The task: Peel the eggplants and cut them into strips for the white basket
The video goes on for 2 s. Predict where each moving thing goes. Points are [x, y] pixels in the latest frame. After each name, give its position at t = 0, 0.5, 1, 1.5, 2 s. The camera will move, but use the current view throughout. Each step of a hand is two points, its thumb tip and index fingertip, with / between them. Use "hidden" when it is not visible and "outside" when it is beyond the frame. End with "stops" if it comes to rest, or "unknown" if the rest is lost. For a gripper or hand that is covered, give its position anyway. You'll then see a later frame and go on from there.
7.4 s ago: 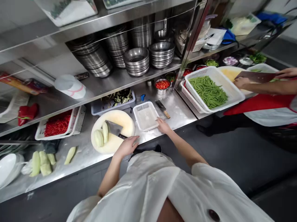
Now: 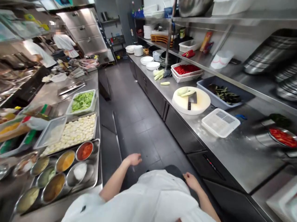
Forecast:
long peeled eggplant piece: [188, 94] [188, 94] [188, 94] [185, 90] [184, 81]
short thick peeled eggplant piece: [182, 91] [182, 91] [185, 91] [179, 91] [178, 86]
left hand: [141, 161]/[142, 158] [172, 108]/[173, 109] [190, 93]/[190, 91] [185, 89]/[187, 88] [185, 80]/[184, 81]
right hand: [183, 176]/[189, 180] [189, 114]/[188, 116] [188, 103]/[189, 103] [185, 98]/[186, 102] [190, 97]/[190, 99]

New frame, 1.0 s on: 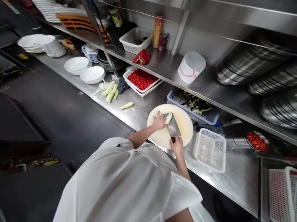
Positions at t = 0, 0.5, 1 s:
long peeled eggplant piece: [168, 118] [159, 115] [152, 99]
short thick peeled eggplant piece: [159, 117] [152, 118] [147, 108]
left hand: [169, 125]/[167, 118] [159, 116]/[161, 113] [153, 99]/[151, 101]
right hand: [172, 140]/[172, 137] [169, 142]/[171, 144] [172, 135]/[173, 137]

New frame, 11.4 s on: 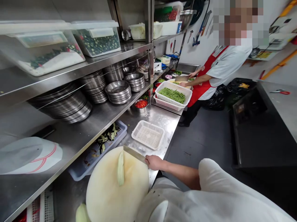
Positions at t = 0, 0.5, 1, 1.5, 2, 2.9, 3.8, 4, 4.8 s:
cleaver with black handle: [136, 155] [130, 155] [130, 156] [130, 154] [129, 155] [128, 167] [128, 179] [127, 179] [136, 182]
long peeled eggplant piece: [121, 168] [121, 169] [124, 172] [128, 175] [132, 178] [127, 179] [125, 183] stops
right hand: [146, 161]/[147, 162] [139, 162]/[140, 160] [139, 163]/[140, 162] [139, 159]/[140, 160] [139, 160]/[140, 160] [141, 170]/[142, 171] [140, 186]/[144, 185] [139, 185]/[142, 184] [151, 192]/[154, 188]

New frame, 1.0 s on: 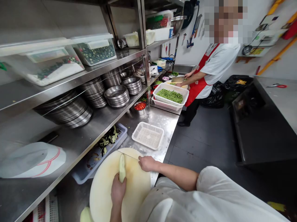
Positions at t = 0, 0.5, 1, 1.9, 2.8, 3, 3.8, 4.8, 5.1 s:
cleaver with black handle: [130, 156] [130, 154] [129, 155] [128, 167] [129, 179] [128, 179] [137, 181] [138, 166] [138, 161]
long peeled eggplant piece: [125, 172] [129, 175] [133, 177] [128, 178] [126, 183] [125, 183] [127, 183] [126, 185] [129, 176]
right hand: [139, 163]/[140, 162] [139, 159]/[140, 160] [139, 160]/[140, 160] [141, 169]/[142, 170] [140, 184]/[145, 183] [139, 183]/[143, 183] [152, 190]/[154, 187] unknown

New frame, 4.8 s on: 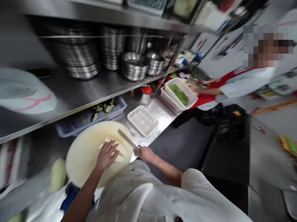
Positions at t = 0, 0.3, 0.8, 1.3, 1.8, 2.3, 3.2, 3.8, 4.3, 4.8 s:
cleaver with black handle: [131, 139] [132, 136] [129, 139] [126, 140] [118, 150] [117, 150] [111, 151] [114, 152] [118, 154] [120, 154]
long peeled eggplant piece: [115, 150] [119, 144] [117, 147] [115, 147] [114, 148] [113, 150] [113, 149] [114, 149] [115, 147] [116, 147]
left hand: [121, 148]/[123, 142] [123, 145]/[125, 139] [116, 149]/[117, 144] [106, 157]/[109, 154] [112, 156]/[114, 151] [106, 154]/[109, 151] [106, 151]/[108, 147] [108, 152]/[110, 148] [108, 152]/[109, 147] [109, 154]/[109, 150]

